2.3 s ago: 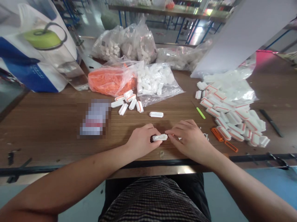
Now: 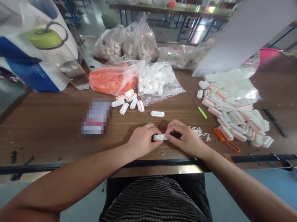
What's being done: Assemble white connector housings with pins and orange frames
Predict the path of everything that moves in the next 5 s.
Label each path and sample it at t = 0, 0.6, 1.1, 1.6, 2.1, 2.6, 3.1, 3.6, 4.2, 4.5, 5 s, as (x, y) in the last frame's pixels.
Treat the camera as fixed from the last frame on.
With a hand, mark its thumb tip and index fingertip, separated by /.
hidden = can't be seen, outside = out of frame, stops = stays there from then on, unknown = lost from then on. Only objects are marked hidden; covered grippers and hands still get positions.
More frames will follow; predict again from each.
small white pin: hidden hidden hidden hidden hidden (208, 132) (168, 136) (166, 136) hidden hidden hidden
right hand: (167, 134)/(168, 138) (167, 139)/(163, 139) (213, 134)/(211, 134) (211, 132)/(211, 136) (209, 132)/(207, 134) (209, 130)/(209, 133) (169, 135)/(169, 139) (169, 135)/(168, 139) (172, 135)/(170, 139) (200, 126)/(198, 128) (205, 125)/(203, 127)

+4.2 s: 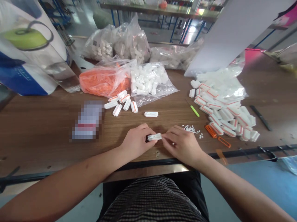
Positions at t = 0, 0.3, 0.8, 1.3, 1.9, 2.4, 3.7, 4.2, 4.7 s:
small white pin: hidden hidden hidden hidden (197, 126) (161, 136) (165, 135) (161, 137) (163, 138)
right hand: (166, 135)/(164, 139) (193, 125)/(192, 126) (198, 124)/(196, 126) (199, 125)/(199, 128) (198, 127)/(198, 129) (163, 136)/(164, 140) (165, 134)/(165, 138) (163, 137)/(163, 142) (166, 136)/(167, 141)

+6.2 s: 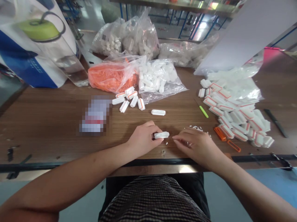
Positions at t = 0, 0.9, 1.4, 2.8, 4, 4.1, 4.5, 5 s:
small white pin: hidden hidden hidden hidden (199, 130) (181, 136) (167, 135) hidden
right hand: (175, 138)/(173, 142) (170, 135)/(169, 138) (170, 136)/(168, 139) (215, 134)/(208, 135) (199, 131)/(198, 133) (185, 134)/(184, 137) (169, 136)/(169, 139) (173, 137)/(167, 135)

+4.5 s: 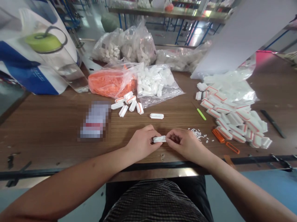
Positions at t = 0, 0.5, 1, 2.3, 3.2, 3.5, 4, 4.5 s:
green-handled pick tool: (201, 113) (201, 113) (201, 113) hidden (185, 131) (184, 131) (183, 131) (184, 134)
right hand: (168, 139)/(169, 142) (172, 140)/(166, 139) (168, 145)/(162, 137) unknown

